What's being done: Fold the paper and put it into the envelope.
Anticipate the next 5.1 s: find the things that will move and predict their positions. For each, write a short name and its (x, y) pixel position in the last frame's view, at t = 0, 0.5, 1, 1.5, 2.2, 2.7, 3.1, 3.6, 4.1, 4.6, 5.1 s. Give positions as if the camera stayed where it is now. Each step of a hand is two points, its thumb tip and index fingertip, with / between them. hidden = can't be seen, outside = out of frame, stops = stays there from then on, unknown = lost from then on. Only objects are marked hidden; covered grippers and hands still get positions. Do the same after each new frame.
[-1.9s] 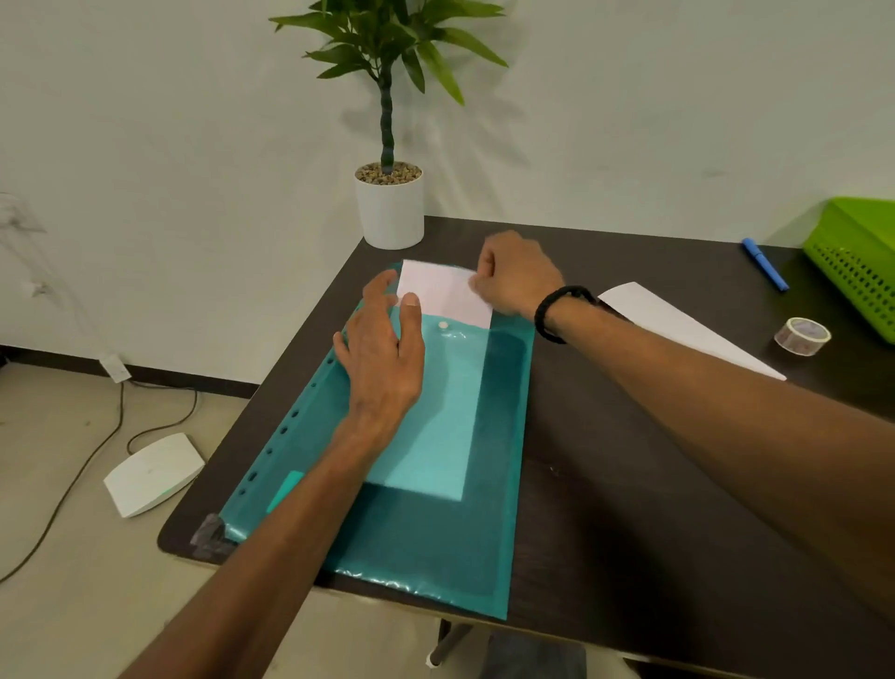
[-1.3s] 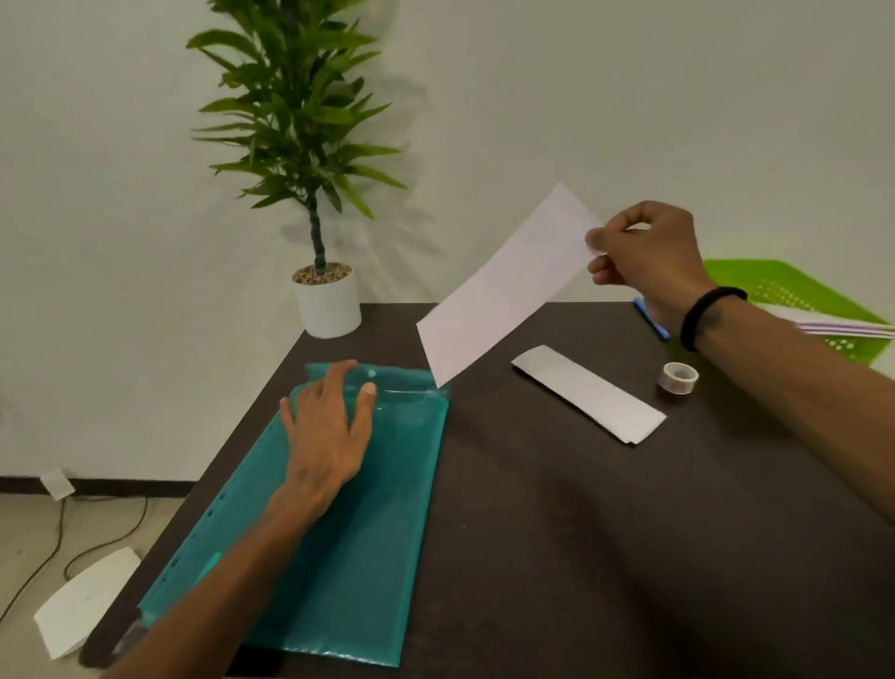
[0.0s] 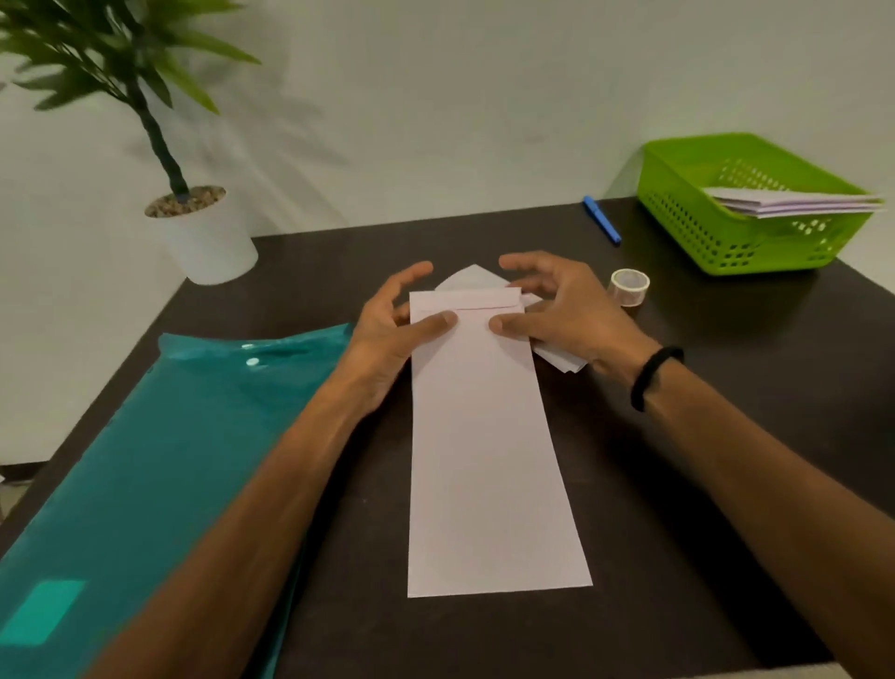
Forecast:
long white envelope: (482, 427) (487, 434) (473, 452) (432, 450) (472, 303) (464, 253) (456, 241) (423, 251) (421, 254) (432, 266) (420, 288)
left hand: (456, 321)/(431, 270) (444, 308)/(429, 277) (465, 330)/(446, 273) (464, 326)/(439, 275) (517, 375)/(463, 235) (403, 303)/(412, 229) (373, 281)/(407, 207) (336, 301)/(372, 217) (343, 305)/(353, 216) (342, 305)/(370, 219) (434, 334)/(413, 234)
right hand: (493, 324)/(499, 262) (477, 318)/(482, 287) (474, 334)/(477, 305) (488, 297)/(487, 307) (571, 254)/(567, 238) (567, 257)/(558, 219) (566, 262)/(548, 230) (534, 279)/(527, 236) (531, 285)/(521, 249) (532, 278)/(522, 260) (511, 289)/(509, 267)

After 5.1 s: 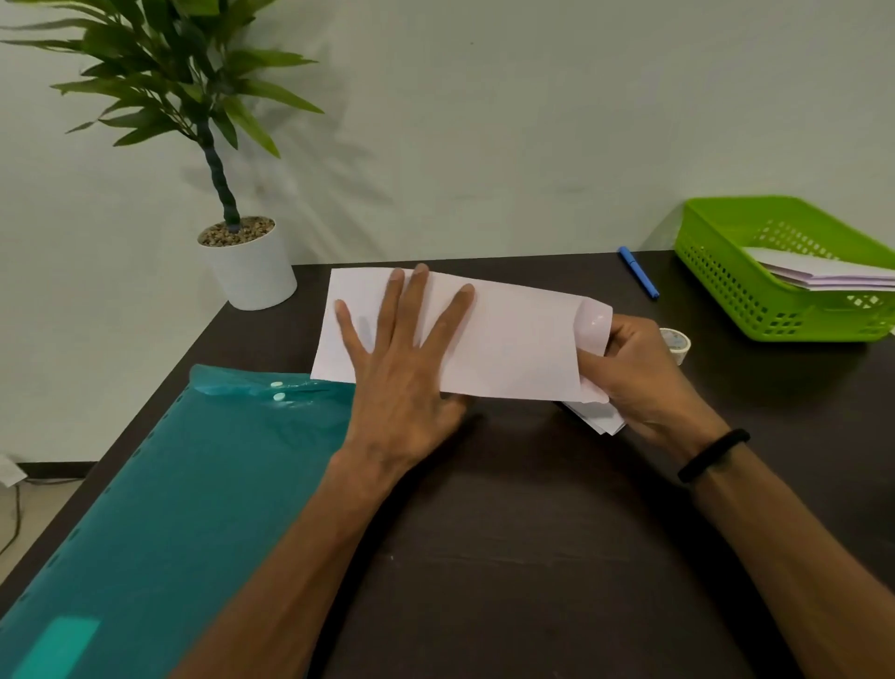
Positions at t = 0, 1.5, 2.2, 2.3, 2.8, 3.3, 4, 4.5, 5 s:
long white envelope: (461, 337) (393, 316) (362, 322) (360, 322) (374, 336) (407, 348) (398, 340) (407, 346) (416, 350)
folded white paper: (594, 414) (552, 370) (579, 296) (580, 297) (568, 340) (576, 368) (552, 303) (538, 314) hidden
left hand: (471, 383)/(460, 284) (437, 335)/(411, 250) (413, 335)/(379, 245) (416, 337)/(379, 245) (441, 360)/(409, 262) (474, 391)/(456, 280) (459, 372)/(430, 268) (481, 380)/(440, 274) (496, 379)/(448, 277)
right hand: (555, 347)/(552, 322) (544, 383)/(596, 367) (609, 325)/(610, 287) (615, 325)/(609, 288) (606, 342)/(583, 317) (600, 356)/(575, 332) (587, 313)/(605, 303) (553, 324)/(564, 314) (549, 313)/(515, 331)

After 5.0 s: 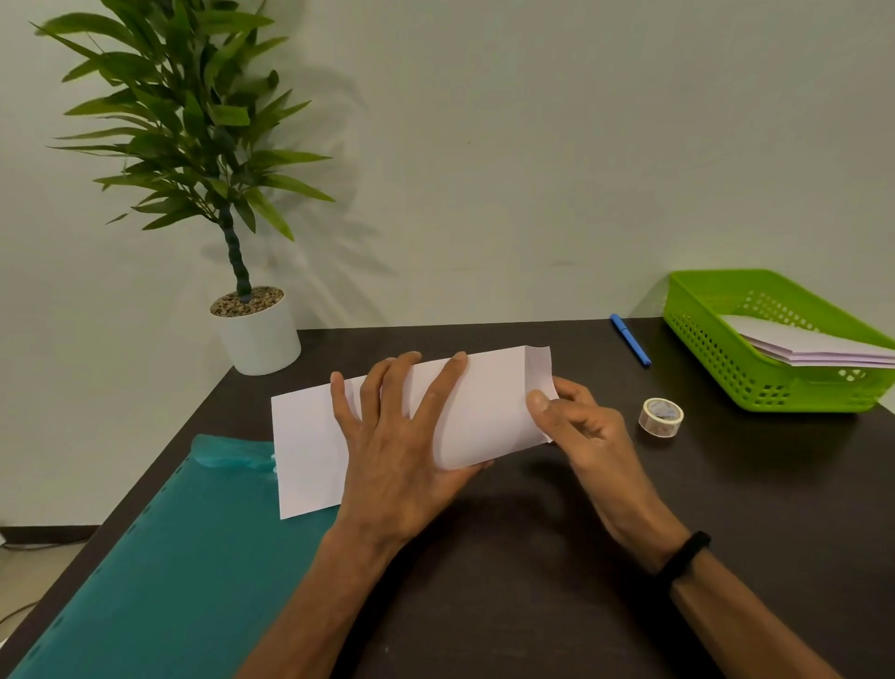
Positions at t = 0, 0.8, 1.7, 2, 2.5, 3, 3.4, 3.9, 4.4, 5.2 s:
long white envelope: (415, 426) (502, 414) (553, 605) (541, 625) (540, 625) (561, 590) (558, 568) (648, 380) (670, 365) (559, 553)
left hand: (494, 453)/(447, 354) (470, 418)/(432, 372) (486, 439)/(479, 419) (485, 447)/(487, 442) (504, 449)/(490, 426) (472, 434)/(463, 404) (444, 431)/(446, 399) (444, 413)/(474, 434) (457, 405)/(491, 461) (551, 579)/(536, 522)
right hand: (542, 394)/(511, 406) (604, 383)/(604, 368) (530, 445)/(520, 408) (533, 453)/(521, 439) (516, 452)/(527, 432) (549, 429)/(561, 413) (545, 443)/(537, 425) (698, 331)/(707, 329) (699, 301)/(705, 299) (553, 604)/(552, 590)

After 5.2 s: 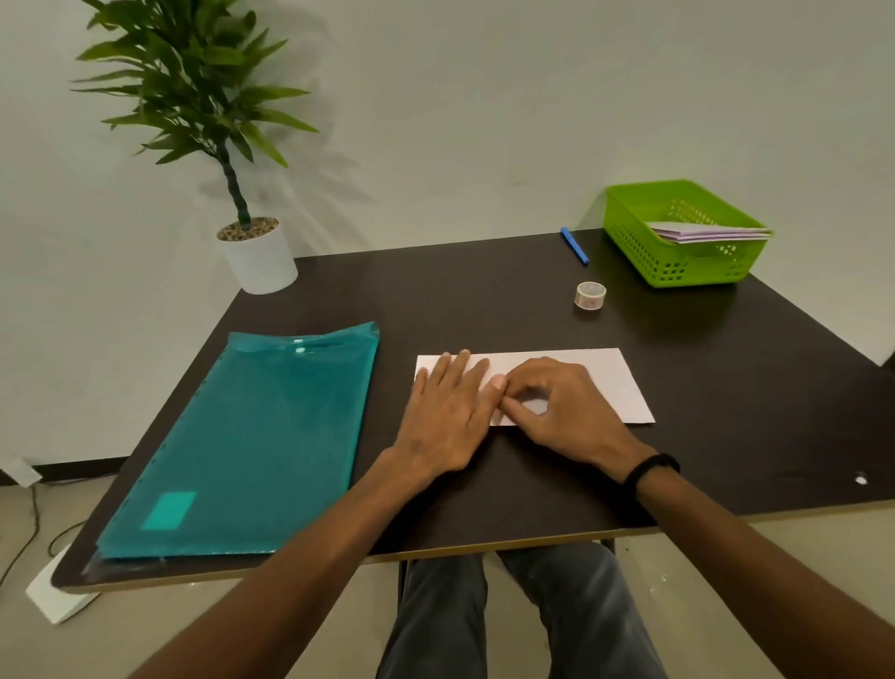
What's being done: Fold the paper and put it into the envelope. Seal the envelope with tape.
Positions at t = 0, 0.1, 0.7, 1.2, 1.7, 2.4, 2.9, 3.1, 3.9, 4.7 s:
small patterned tape roll: (590, 295) (590, 295) (578, 289) (519, 276) (522, 275) (536, 285) (542, 292) stops
left hand: (499, 382)/(492, 362) (501, 391)/(480, 353) (510, 294)/(498, 289) (511, 282)/(510, 276) (513, 282)/(510, 274) (520, 286)/(515, 274) (531, 295)/(520, 293) (533, 297)/(523, 299) (520, 293)/(517, 293) (532, 300)/(526, 296)
right hand: (502, 399)/(502, 393) (531, 377)/(532, 378) (562, 295)/(577, 284) (524, 295)/(518, 279) (528, 292)/(521, 280) (538, 268)/(527, 290) stops

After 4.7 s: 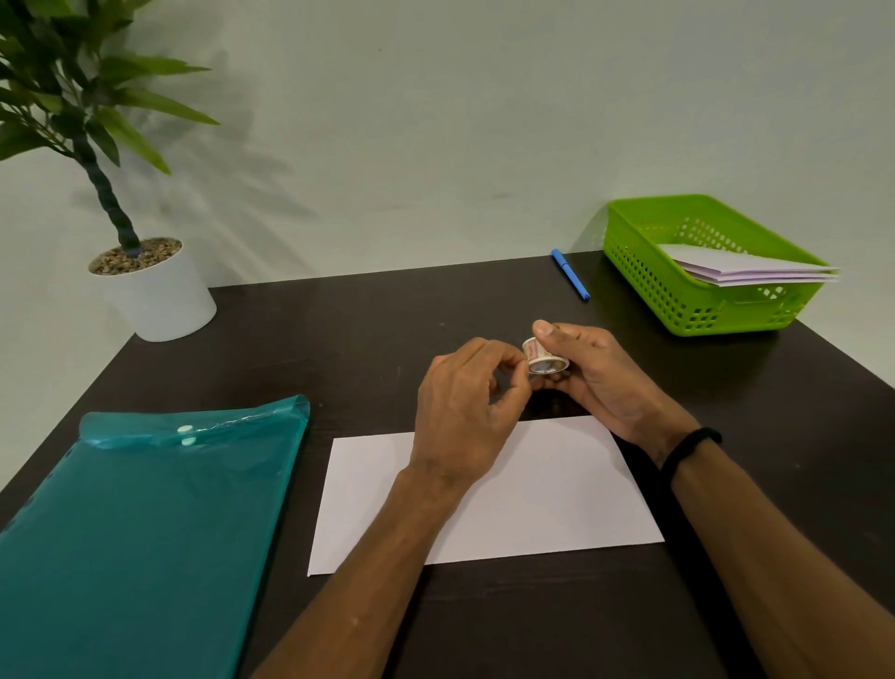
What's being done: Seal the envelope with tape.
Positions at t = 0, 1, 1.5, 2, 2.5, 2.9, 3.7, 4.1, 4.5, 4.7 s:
small patterned tape roll: (545, 357) (539, 357) (534, 358) (533, 359) (530, 365) (572, 348) stops
small piece of patterned tape: hidden hidden hidden (503, 349) (502, 345) (469, 330) (556, 374) (548, 368) (546, 372) (538, 376)
left hand: (524, 368)/(514, 361) (505, 356)/(501, 359) (506, 352)/(501, 350) (487, 342)/(484, 342) (482, 339)/(481, 340) (455, 327)/(461, 329) (544, 381)/(516, 370) (526, 374)/(524, 343) (538, 371)/(525, 348) (534, 366)/(520, 354)
right hand: (531, 321)/(516, 358) (532, 326)/(512, 355) (531, 331)/(516, 362) (522, 351)/(519, 369) (526, 368)/(534, 369) (555, 355)/(565, 334) (549, 355)/(550, 342) (558, 355)/(557, 340) (549, 364)/(544, 345) (543, 382)/(537, 348)

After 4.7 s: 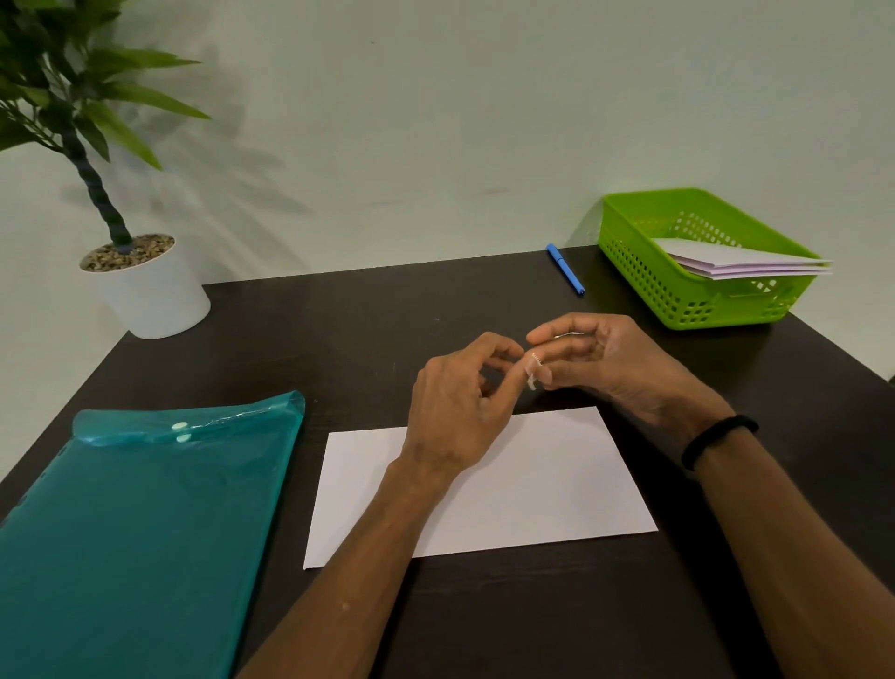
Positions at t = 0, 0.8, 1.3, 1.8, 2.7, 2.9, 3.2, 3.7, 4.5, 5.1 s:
small piece of patterned tape: (533, 370) (533, 369) (538, 366) (607, 420) (592, 419) stops
left hand: (529, 360)/(515, 348) (516, 370)/(519, 347) (529, 369)/(522, 346) (565, 389)/(558, 375) (602, 412)/(567, 398) (598, 410)/(568, 399) (596, 412)/(568, 399) (607, 418)/(567, 400) (559, 405)/(577, 388) (563, 403)/(579, 381)
right hand: (539, 376)/(532, 342) (542, 358)/(541, 334) (547, 359)/(545, 333) (605, 412)/(598, 381) (591, 408)/(583, 389) (591, 409)/(581, 390) (590, 409)/(581, 390) (587, 418)/(584, 385) (602, 431)/(599, 397) (602, 446)/(591, 404)

